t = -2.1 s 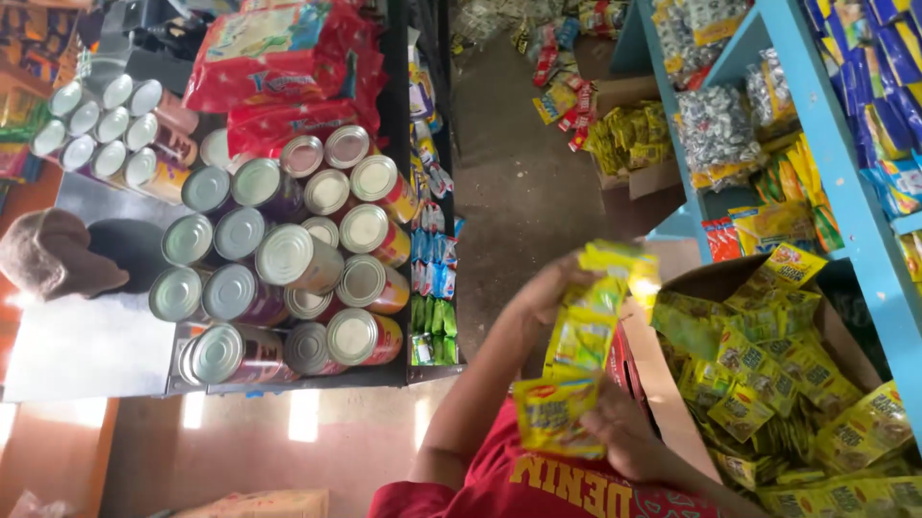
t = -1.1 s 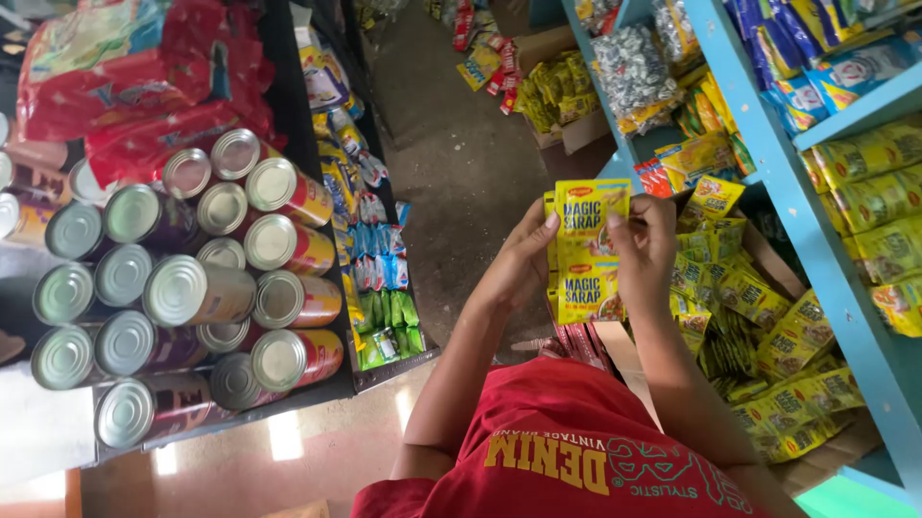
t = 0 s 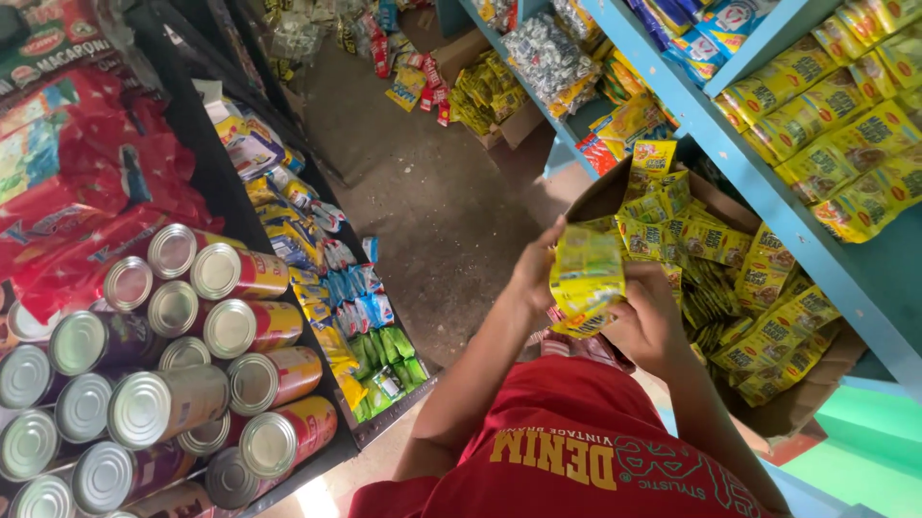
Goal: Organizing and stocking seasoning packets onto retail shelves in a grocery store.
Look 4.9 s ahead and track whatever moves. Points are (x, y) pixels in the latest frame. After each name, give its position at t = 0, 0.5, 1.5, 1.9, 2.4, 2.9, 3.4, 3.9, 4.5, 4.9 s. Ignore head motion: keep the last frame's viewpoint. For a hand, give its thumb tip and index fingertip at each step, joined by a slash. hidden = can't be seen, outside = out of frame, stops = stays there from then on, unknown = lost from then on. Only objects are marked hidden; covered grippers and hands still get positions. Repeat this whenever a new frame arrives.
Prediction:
yellow Magic Sarap sachet strip: (588, 276) (670, 336) (727, 290) (686, 327) (716, 384) (722, 356) (741, 290) (695, 272) (685, 334) (669, 373)
left hand: (559, 221)/(581, 233) (640, 250)/(646, 255) (746, 319)/(730, 280) (685, 228)/(689, 247) (695, 316)/(693, 328) (688, 214)/(688, 213) (729, 276)/(729, 254) (696, 266)/(702, 229) (706, 352)/(716, 318) (651, 357)/(694, 346)
right hand: (610, 303)/(612, 303) (740, 400)/(713, 364) (727, 328)/(740, 307) (702, 359)/(703, 340) (755, 401)/(785, 394) (837, 465)/(870, 444) (759, 350)/(780, 312) (707, 309)/(724, 289) (676, 312)/(664, 307) (674, 317)/(659, 308)

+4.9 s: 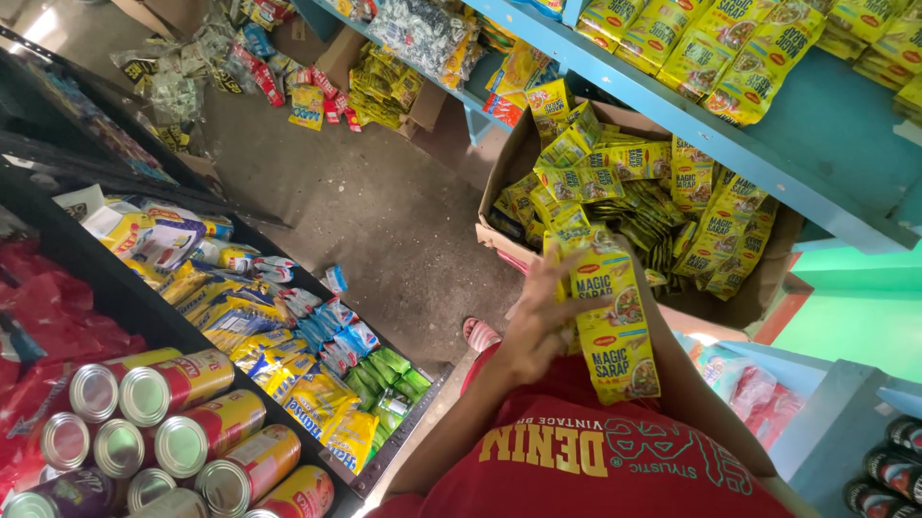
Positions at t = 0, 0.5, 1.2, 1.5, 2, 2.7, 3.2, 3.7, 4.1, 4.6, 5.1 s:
yellow Magic Sarap sachet strip: (611, 319) (578, 298) (581, 264) (672, 234) (861, 97) (841, 72) (833, 68) (863, 52) (823, 72) (806, 74) (806, 74)
left hand: (573, 326)/(606, 299) (586, 292)/(545, 245) (592, 271)/(531, 235) (688, 240)/(640, 180) (819, 103)/(828, 55) (823, 111)/(850, 65) (815, 124)/(831, 71) (805, 118)/(821, 62) (780, 107)/(782, 64) (754, 103)/(759, 59) (551, 225)/(545, 211)
right hand: (605, 256)/(591, 253) (618, 255)/(587, 253) (596, 262)/(598, 262) (689, 241)/(672, 246) (898, 92)/(857, 107) (874, 46)/(901, 48) (825, 44)/outside (898, 48)/outside (811, 94)/(805, 107) (860, 106)/(887, 91) (624, 274)/(628, 267)

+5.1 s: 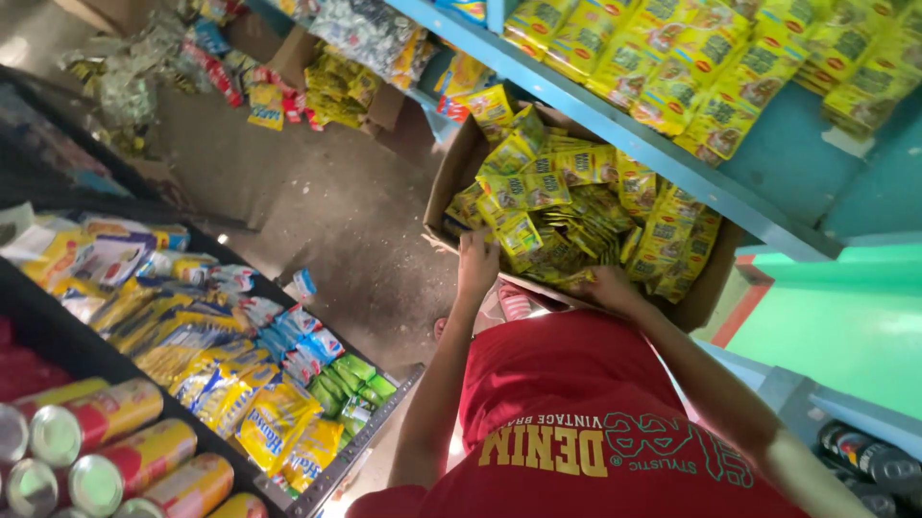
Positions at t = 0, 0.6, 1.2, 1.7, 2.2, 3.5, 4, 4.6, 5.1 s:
yellow Magic Sarap sachet strip: hidden (449, 292) (324, 410) (331, 402) (353, 338) (222, 410) (373, 382) (338, 277) (286, 282)
left hand: (498, 244)/(493, 230) (422, 279)/(465, 283) (208, 492)/(244, 400) (250, 457)/(251, 391) (348, 417)/(258, 390) (322, 369)/(376, 347) (284, 306)/(302, 297) (373, 317)/(360, 305) (329, 368)/(356, 361)
right hand: (573, 289)/(579, 281) (471, 263)/(474, 251) (331, 385)/(358, 375) (327, 341)/(326, 351) (417, 345)/(394, 341) (220, 416)/(217, 384) (375, 482)/(353, 475) (232, 340)/(234, 312) (181, 210)/(163, 192)

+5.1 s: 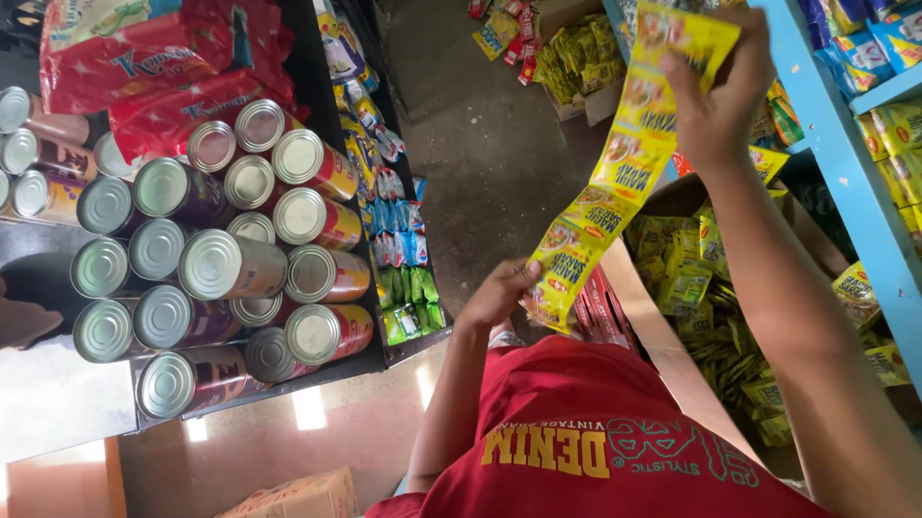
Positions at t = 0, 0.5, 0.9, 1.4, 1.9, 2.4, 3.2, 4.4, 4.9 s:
yellow Magic Sarap sachet strip: (622, 173) (570, 257) (573, 251) (603, 249) (603, 243) (628, 214) (591, 249) (660, 281) (842, 349)
left hand: (537, 266)/(553, 279) (546, 237)/(538, 258) (561, 248)/(561, 214) (592, 272)/(579, 268) (602, 252)/(569, 250) (606, 254)/(584, 247) (553, 282)/(560, 236) (689, 278)/(656, 255) (890, 339)/(836, 295)
right hand: (664, 52)/(696, 25) (608, 212)/(593, 200) (617, 222)/(596, 227) (641, 209)/(625, 209) (639, 213)/(635, 181) (630, 183)/(642, 178) (595, 209)/(615, 187) (720, 242)/(684, 226) (891, 335)/(869, 338)

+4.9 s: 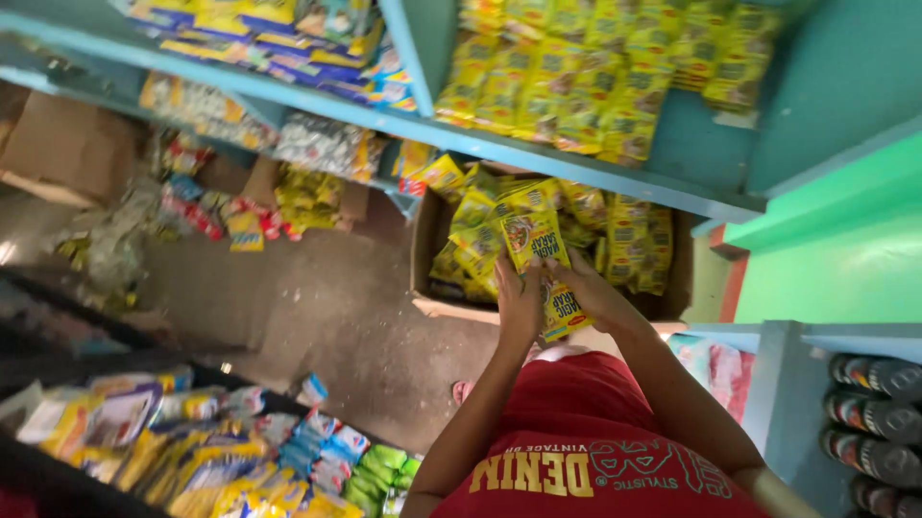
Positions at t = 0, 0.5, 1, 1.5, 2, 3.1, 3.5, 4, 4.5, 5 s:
yellow Magic Sarap sachet strip: (545, 266) (689, 174) (678, 134) (679, 137) (679, 137) (679, 137) (679, 137) (679, 137) hidden hidden
yellow Magic Sarap sachet strip: hidden hidden hidden hidden hidden (500, 288) (484, 292) (433, 348) (346, 431) (372, 405)
left hand: (539, 252)/(506, 241) (681, 170)/(671, 147) (658, 150)/(664, 112) (677, 107)/(668, 66) (678, 110)/(689, 71) (454, 274)/(443, 262) (459, 357)/(456, 349) (400, 365)/(437, 352) (335, 436)/(345, 429) (374, 464)/(366, 455)
right hand: (532, 256)/(545, 246) (716, 160)/(719, 168) (706, 121)/(706, 134) (702, 132)/(723, 127) (706, 110)/(734, 77) (548, 301)/(544, 289) (479, 297)/(497, 289) (451, 356)/(446, 333) (413, 398)/(414, 390) (346, 337)/(336, 328)

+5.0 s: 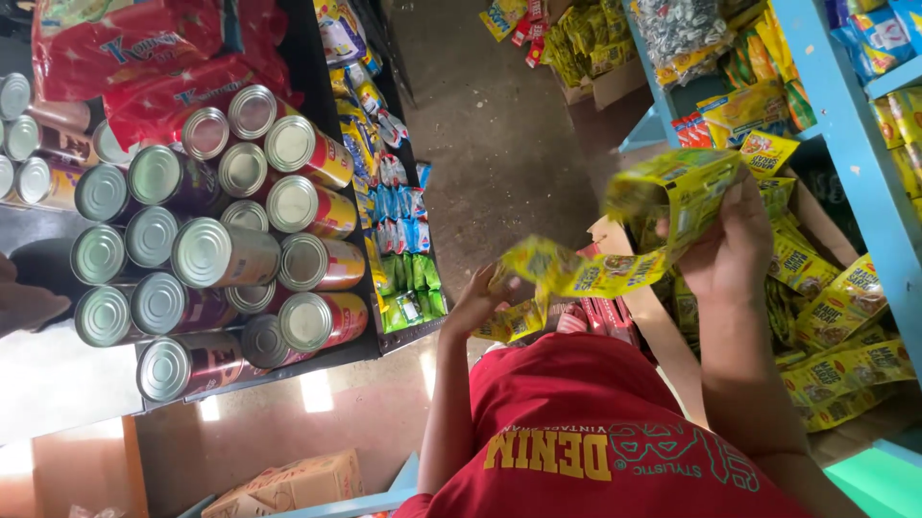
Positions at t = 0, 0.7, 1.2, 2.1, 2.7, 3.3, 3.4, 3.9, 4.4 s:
yellow Magic Sarap sachet strip: (627, 259) (620, 299) (606, 289) (570, 244) (538, 253) (562, 265) (570, 265) (638, 322) (554, 249)
left hand: (514, 285)/(508, 272) (605, 291)/(601, 203) (561, 293)/(573, 295) (531, 246)/(546, 251) (541, 247)/(518, 222) (530, 246)/(552, 236) (526, 229)/(556, 238) (547, 242)/(561, 243) (564, 254)/(565, 244)
right hand: (731, 197)/(713, 178) (587, 254)/(582, 253) (597, 256)/(581, 253) (592, 252)/(573, 227) (573, 283)/(585, 249) (569, 283)/(580, 259) (576, 295)/(589, 258) (740, 385)/(694, 345) (695, 269)/(667, 264)

